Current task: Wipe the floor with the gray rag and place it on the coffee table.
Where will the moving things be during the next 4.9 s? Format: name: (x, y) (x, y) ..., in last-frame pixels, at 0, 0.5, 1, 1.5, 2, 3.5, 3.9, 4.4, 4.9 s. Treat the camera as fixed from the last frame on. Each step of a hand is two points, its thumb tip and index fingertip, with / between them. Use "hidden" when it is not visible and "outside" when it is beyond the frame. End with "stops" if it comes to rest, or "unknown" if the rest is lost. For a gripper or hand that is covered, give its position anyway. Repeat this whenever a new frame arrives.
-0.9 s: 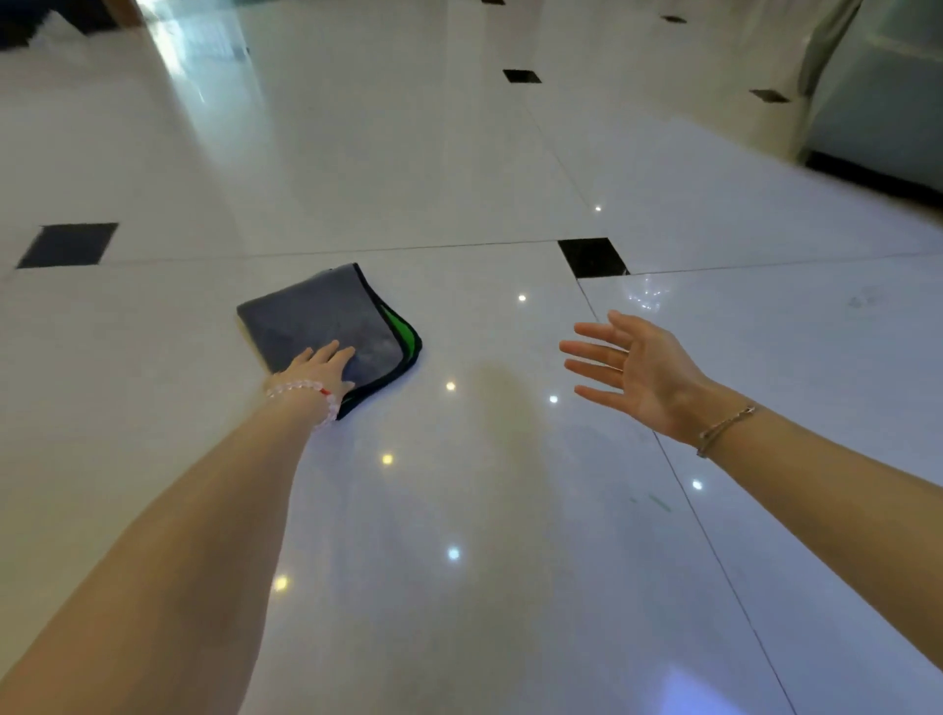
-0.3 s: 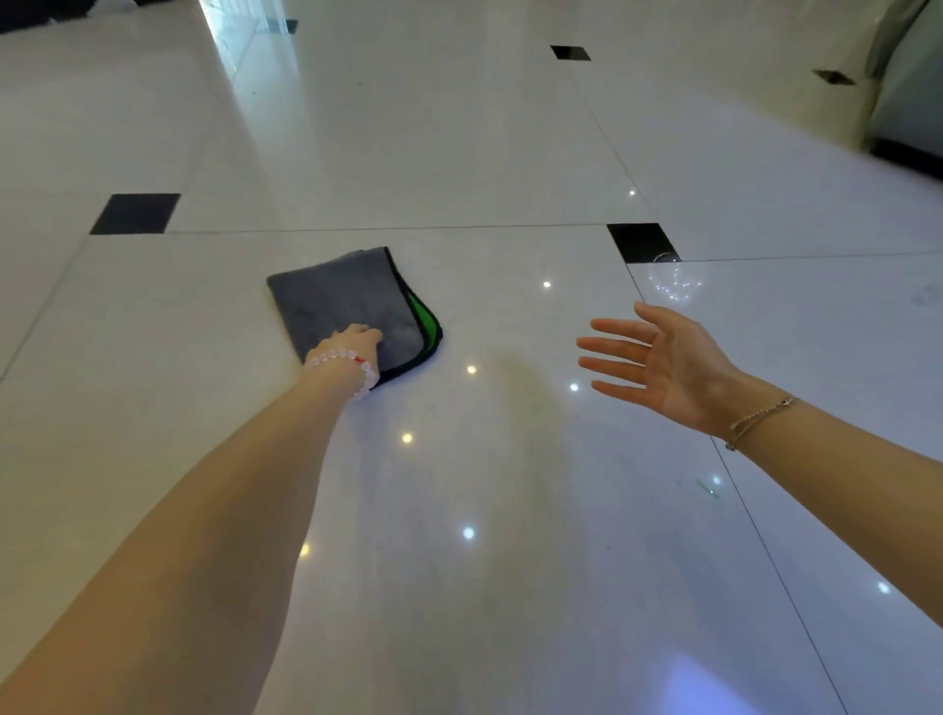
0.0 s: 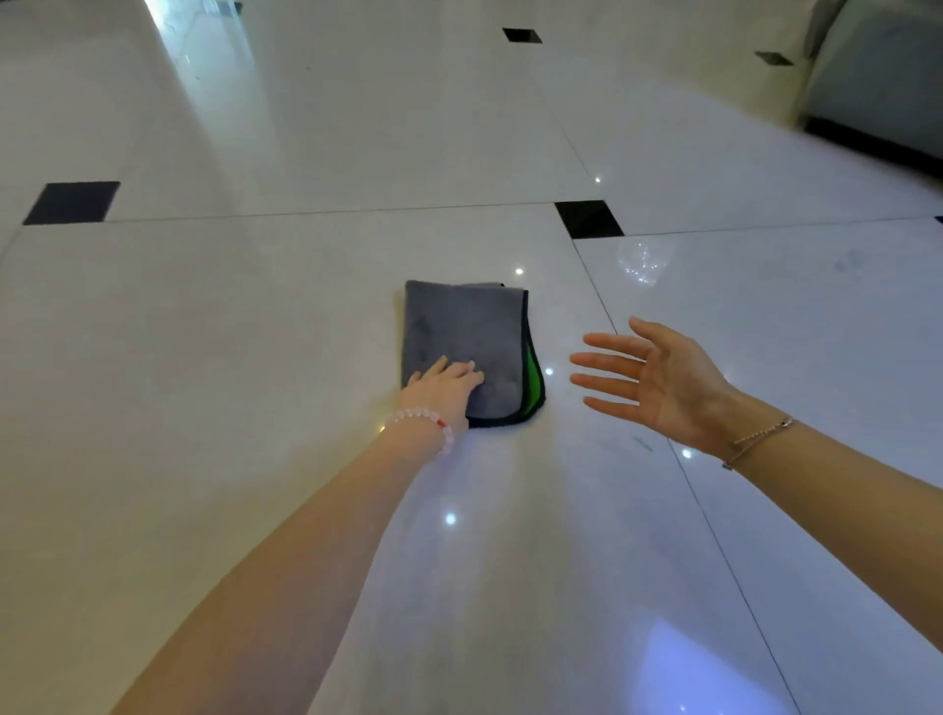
gray rag with green underside: (470, 352) (621, 501) (614, 503) (692, 529) hidden hidden hidden hidden hidden
left hand: (451, 405)/(479, 366) (618, 578)/(640, 534) (598, 534)/(557, 482) (748, 543)/(736, 518) unknown
right hand: (625, 326)/(583, 344) (770, 515)/(717, 526) (850, 556)/(789, 561) outside unknown

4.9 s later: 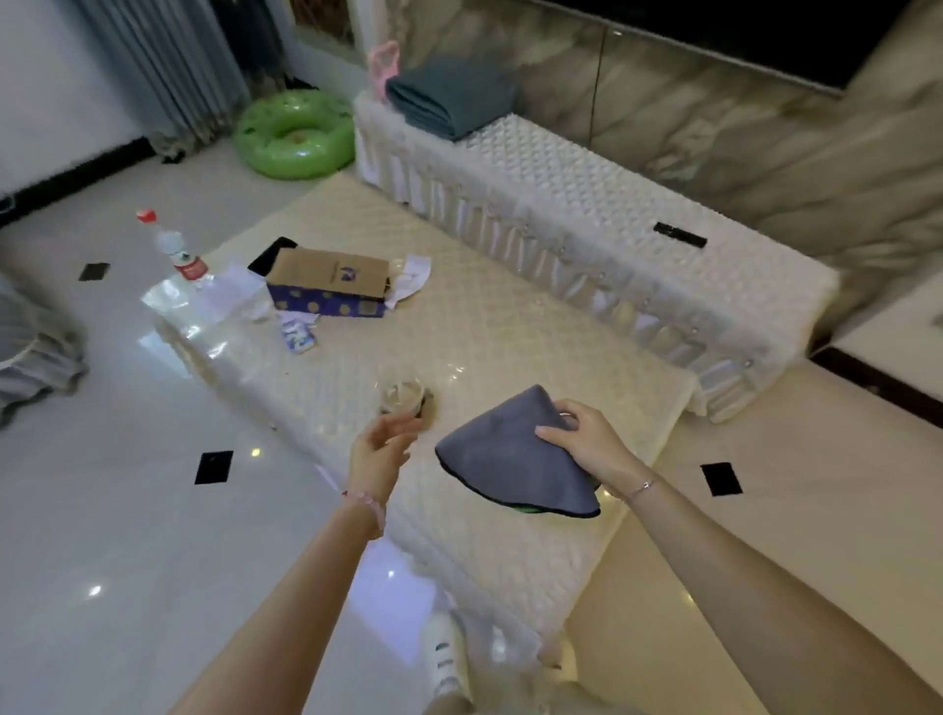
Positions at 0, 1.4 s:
gray rag with green underside: (520, 456) (606, 403)
left hand: (413, 439)/(418, 420) (550, 379)/(561, 378)
right hand: (534, 427)/(535, 416) (633, 366)/(627, 355)

